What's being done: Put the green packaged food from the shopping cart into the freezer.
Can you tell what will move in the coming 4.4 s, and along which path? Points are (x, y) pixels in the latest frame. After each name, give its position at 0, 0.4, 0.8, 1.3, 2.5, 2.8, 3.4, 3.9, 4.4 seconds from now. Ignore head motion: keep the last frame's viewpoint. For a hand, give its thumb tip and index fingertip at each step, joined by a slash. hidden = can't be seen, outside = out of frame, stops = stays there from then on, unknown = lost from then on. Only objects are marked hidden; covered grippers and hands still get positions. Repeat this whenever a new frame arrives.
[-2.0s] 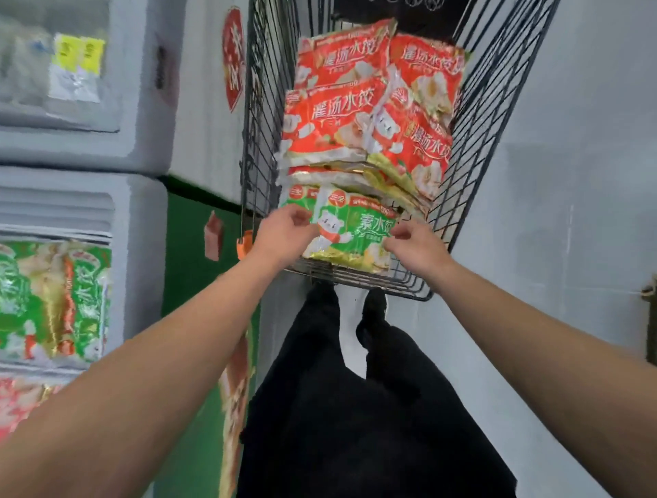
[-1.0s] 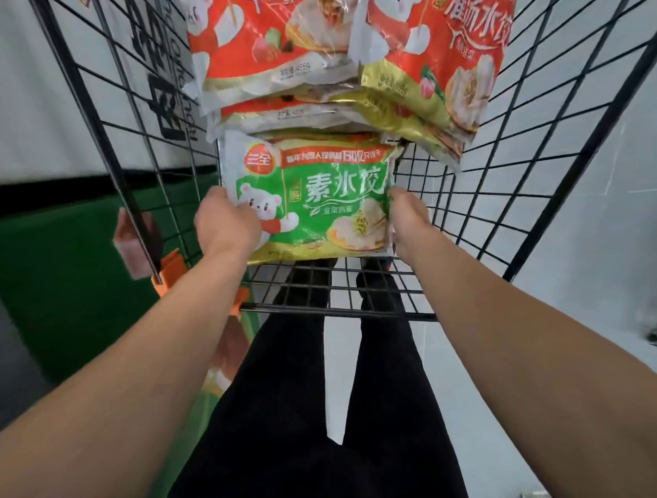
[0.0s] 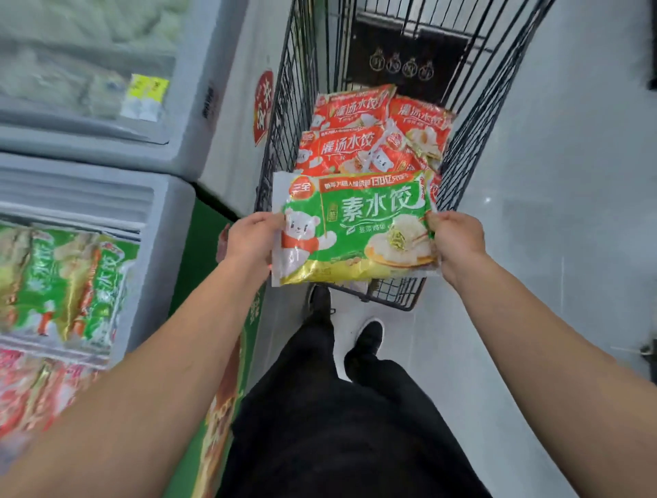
green dumpling bag: (355, 228) (309, 244) (186, 302) (60, 338) (119, 297) (103, 299) stops
left hand: (291, 223)/(288, 225) (226, 268)/(226, 266) (90, 350)/(84, 355) outside (55, 342)/(66, 349) (28, 355)/(33, 355) (95, 309)/(100, 296) (280, 254)/(276, 244) (328, 229)/(319, 221)
right hand: (430, 215)/(426, 219) (378, 218)/(373, 223) (226, 258)/(218, 267) (46, 284)/(38, 299) (92, 264)/(101, 258) (82, 275)/(90, 257) (184, 264)/(187, 252) (372, 250)/(371, 243) (392, 253)/(393, 247)

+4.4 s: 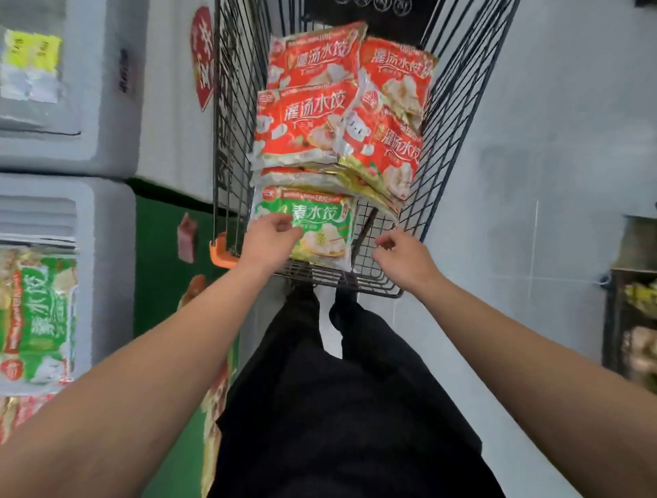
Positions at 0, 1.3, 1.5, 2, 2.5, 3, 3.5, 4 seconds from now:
green dumpling bag: (306, 226) (327, 234) (328, 234) (319, 223) (258, 227) (55, 348) outside outside
left hand: (302, 228)/(291, 217) (280, 217)/(277, 212) (284, 220)/(286, 219) (256, 209)/(259, 212) (160, 253)/(163, 258) outside outside outside
right hand: (374, 249)/(374, 240) (382, 251)/(379, 252) (377, 248)/(374, 249) (373, 232)/(367, 236) (332, 187)/(330, 189) (76, 286)/(81, 299) outside outside

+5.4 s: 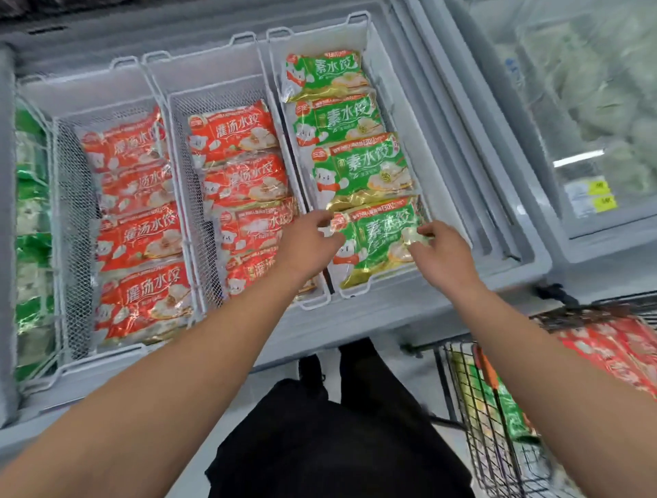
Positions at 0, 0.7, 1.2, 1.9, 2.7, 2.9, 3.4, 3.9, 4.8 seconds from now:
green dumpling bag: (508, 406) (508, 406) (508, 406) (493, 402) (498, 420) (512, 427) (571, 445) (490, 340) (353, 162)
left hand: (342, 233)/(331, 212) (540, 381)/(530, 357) (572, 418)/(557, 394) (504, 374)/(499, 360) (500, 375)/(490, 372) (515, 380)/(521, 386) (581, 401)/(584, 410) (458, 306)/(458, 318) (297, 141)/(300, 142)
right hand: (409, 243)/(418, 230) (576, 445)/(581, 430) (567, 474)/(564, 470) (500, 440)/(496, 444) (517, 460)/(518, 461) (534, 468)/(527, 467) outside (570, 387)/(560, 380) (404, 144)/(403, 141)

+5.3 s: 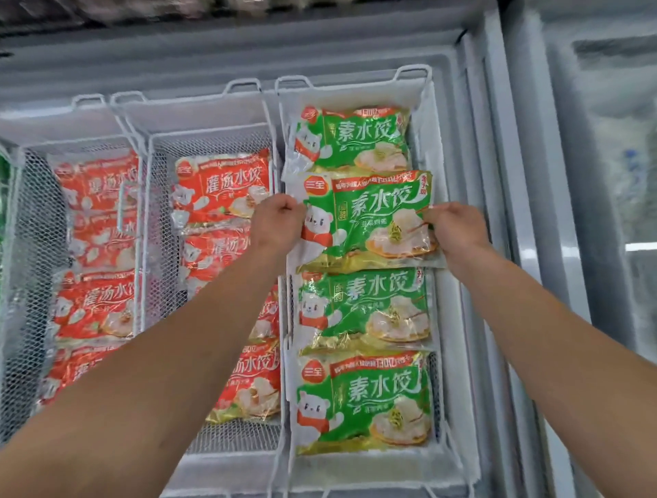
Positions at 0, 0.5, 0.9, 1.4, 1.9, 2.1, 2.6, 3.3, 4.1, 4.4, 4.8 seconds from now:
left hand: (300, 208)/(302, 216) (306, 246)/(299, 235) (292, 408)/(294, 372) outside outside outside outside outside outside outside outside
right hand: (419, 219)/(421, 217) (408, 246)/(420, 227) (371, 415)/(384, 383) outside outside outside outside outside outside outside outside

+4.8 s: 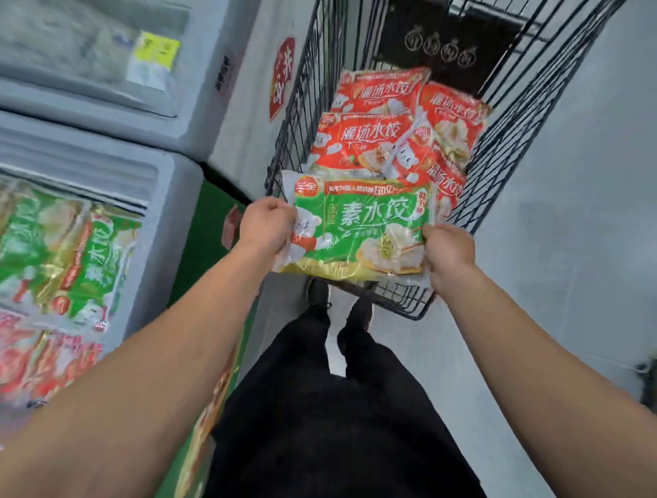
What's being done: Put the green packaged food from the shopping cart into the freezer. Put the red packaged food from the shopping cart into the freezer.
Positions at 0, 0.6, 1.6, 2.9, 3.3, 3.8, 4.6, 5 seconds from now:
green dumpling bag: (355, 228) (173, 278) outside outside outside outside hidden hidden
black wire shopping cart: (411, 144) (411, 144) (411, 144) (411, 144) (411, 144) (411, 144) (400, 135) (392, 163)
left hand: (293, 216)/(294, 219) (76, 323)/(66, 334) outside outside outside outside (298, 296)/(291, 267) (310, 308)/(314, 269)
right hand: (422, 232)/(416, 234) (244, 227)/(236, 229) outside outside outside (11, 340)/(23, 304) (374, 314)/(377, 295) (383, 336)/(384, 301)

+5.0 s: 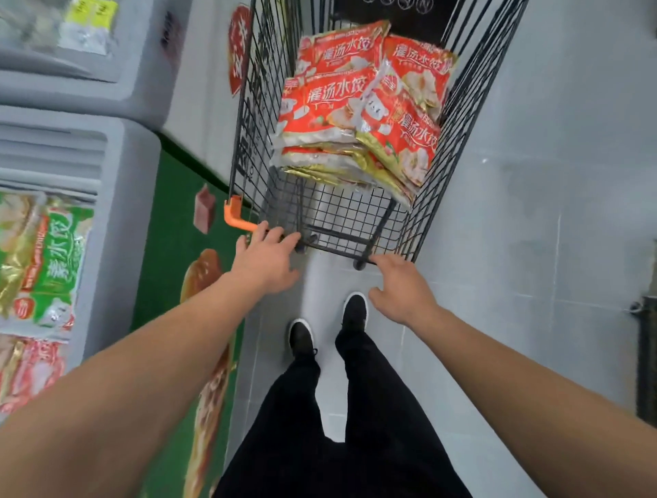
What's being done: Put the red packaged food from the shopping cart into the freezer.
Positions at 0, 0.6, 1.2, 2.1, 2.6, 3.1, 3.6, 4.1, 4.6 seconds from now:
red dumpling bag: (398, 131) (398, 131) (398, 131) (398, 131) (398, 131) (383, 245) (351, 241) (320, 237) (154, 342)
black wire shopping cart: (364, 118) (339, 169) (346, 228) (365, 224) stops
left hand: (295, 269)/(295, 230) (277, 322)/(283, 269) (275, 395)/(286, 340) (276, 353)/(280, 322) (345, 258)/(339, 240) (338, 213)/(334, 223) (308, 217)/(309, 225) (241, 236)/(257, 245) outside
right hand: (373, 287)/(371, 254) (359, 351)/(354, 297) (352, 420)/(358, 363) (342, 389)/(360, 349) (385, 304)/(401, 277) (406, 249)/(420, 237) (401, 230)/(396, 232) (366, 232)/(366, 230) (116, 379)/(109, 391)

